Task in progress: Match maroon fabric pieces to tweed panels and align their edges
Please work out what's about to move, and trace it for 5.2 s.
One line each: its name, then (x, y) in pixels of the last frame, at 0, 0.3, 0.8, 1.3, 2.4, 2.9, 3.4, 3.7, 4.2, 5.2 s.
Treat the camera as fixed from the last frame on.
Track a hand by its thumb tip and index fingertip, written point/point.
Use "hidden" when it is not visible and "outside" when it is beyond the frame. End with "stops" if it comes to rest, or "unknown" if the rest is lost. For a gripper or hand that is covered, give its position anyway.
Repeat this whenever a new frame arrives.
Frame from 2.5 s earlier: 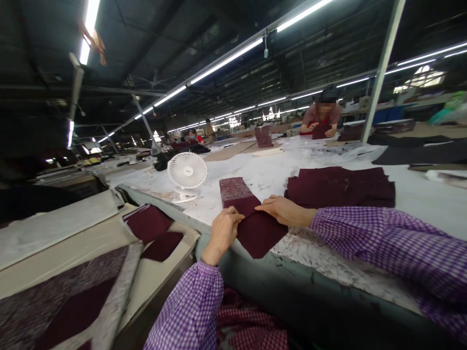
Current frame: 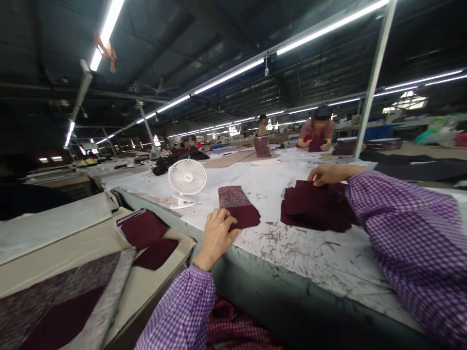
maroon fabric piece with tweed-patterned panel: (314, 201) (307, 208) hidden hidden hidden hidden hidden hidden hidden hidden
maroon fabric piece with tweed-patterned panel: (239, 206) (239, 206) (238, 205) (212, 204) (218, 194) (224, 201) (230, 209) (234, 214) (229, 211) (239, 202)
left hand: (240, 230)/(238, 223) (233, 220)/(237, 223) (236, 213)/(238, 217) (180, 207)/(178, 211) (200, 193)/(197, 197) unknown
right hand: (314, 183)/(309, 182) (276, 195)/(267, 191) (248, 198)/(243, 199) (246, 218)/(244, 214) (228, 217)/(230, 206) (227, 219)/(225, 208) (234, 212)/(228, 205) (247, 193)/(243, 195) (242, 211)/(238, 211) (240, 196)/(235, 190)

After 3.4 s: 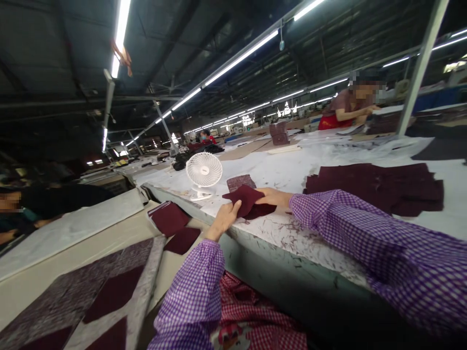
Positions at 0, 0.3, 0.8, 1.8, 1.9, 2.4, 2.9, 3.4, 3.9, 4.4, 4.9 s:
maroon fabric piece with tweed-patterned panel: (246, 200) (251, 205) (246, 202) (256, 193) (259, 189) (268, 183) (276, 240) stops
right hand: (252, 203)/(245, 197) (264, 183)/(260, 186) (260, 201)/(255, 202) (256, 187)/(252, 181) (264, 178)/(260, 170) (266, 178)/(265, 171) (282, 211)/(277, 211) (284, 218)/(277, 219) (286, 215)/(279, 216) (286, 212)/(274, 209) (283, 214)/(272, 214)

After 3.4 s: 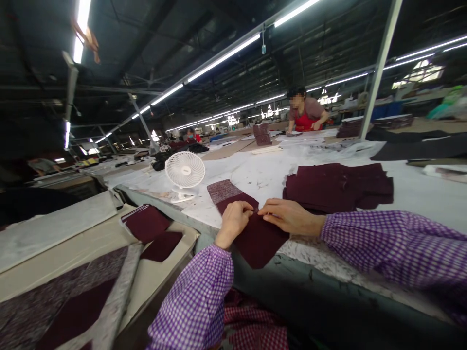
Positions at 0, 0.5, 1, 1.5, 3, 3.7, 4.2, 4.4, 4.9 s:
left hand: (250, 212)/(254, 210) (251, 212)/(257, 211) (253, 212)/(258, 215) (242, 219)/(247, 221) (235, 227)/(237, 231) (232, 220)/(236, 221) (230, 225)/(235, 228) (230, 225)/(234, 228) (224, 223)/(228, 220)
right hand: (265, 216)/(259, 217) (268, 213)/(261, 215) (267, 210)/(256, 207) (265, 213)/(254, 212) (263, 216)/(241, 222) (250, 222)/(239, 221) (250, 222)/(237, 225) (252, 222)/(233, 226) (251, 223)/(236, 215)

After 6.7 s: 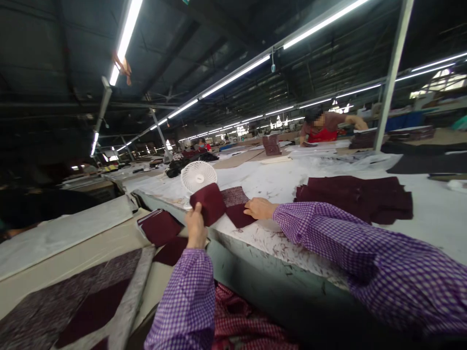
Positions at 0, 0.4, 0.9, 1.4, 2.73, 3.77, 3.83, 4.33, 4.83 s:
maroon fabric piece with tweed-patterned panel: (209, 203) (194, 214) (245, 218) (267, 249) stops
left hand: (200, 204)/(204, 207) (195, 209)/(195, 212) (237, 226)/(239, 215) (257, 217)/(256, 214) (264, 222)/(268, 226) (263, 223)/(268, 225) (261, 224)/(265, 224) (247, 230)/(252, 231) (247, 231)/(252, 231)
right hand: (246, 213)/(248, 214) (248, 207)/(245, 207) (253, 203)/(246, 227) (272, 234)/(260, 211) (279, 222)/(265, 221) (273, 223)/(264, 224) (272, 225)/(263, 224) (275, 227)/(264, 228) unknown

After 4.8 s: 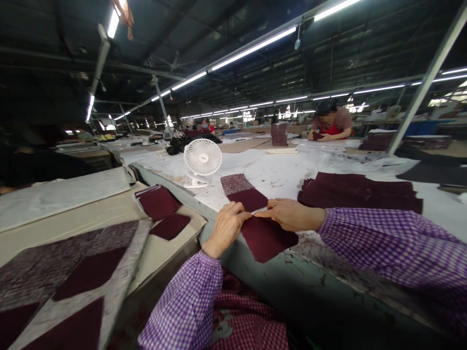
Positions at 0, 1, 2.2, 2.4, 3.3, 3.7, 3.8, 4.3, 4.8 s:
maroon fabric piece with tweed-patterned panel: (268, 236) (267, 236) (327, 198) hidden hidden hidden hidden hidden hidden
maroon fabric piece with tweed-patterned panel: (243, 192) (243, 192) (243, 192) (247, 190) (202, 184) (204, 181) (203, 189) (264, 209) (268, 229)
left hand: (249, 216)/(254, 216) (236, 215)/(239, 218) (245, 201)/(249, 204) (241, 198)/(245, 203) (192, 183)/(192, 182) (194, 180)/(198, 184) (198, 179)/(199, 184) (260, 225)/(264, 218) (243, 189)/(250, 198)

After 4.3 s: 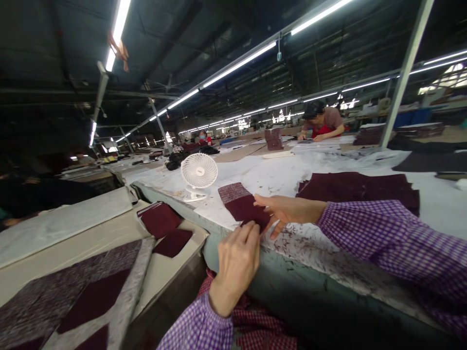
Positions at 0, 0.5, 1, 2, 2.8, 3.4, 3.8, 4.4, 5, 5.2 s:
maroon fabric piece with tweed-patterned panel: (255, 219) (263, 238) (270, 238) (273, 240) (272, 240) (272, 245) (272, 245) (274, 229) (270, 234) (271, 235)
left hand: (257, 235)/(261, 227) (238, 200)/(247, 207) (262, 216)/(266, 214) (266, 215)/(267, 222) (254, 223)/(257, 227) (246, 230)/(248, 230) (240, 234)/(243, 237) (247, 223)/(249, 229) (240, 225)/(242, 229) (241, 227)/(243, 231)
right hand: (255, 203)/(248, 214) (265, 222)/(251, 197) (279, 216)/(271, 214) (278, 211)/(270, 211) (279, 220)/(264, 221) (272, 223)/(253, 225) (271, 225)/(251, 227) (269, 206)/(258, 210) (259, 225)/(246, 224) (259, 226)/(247, 225)

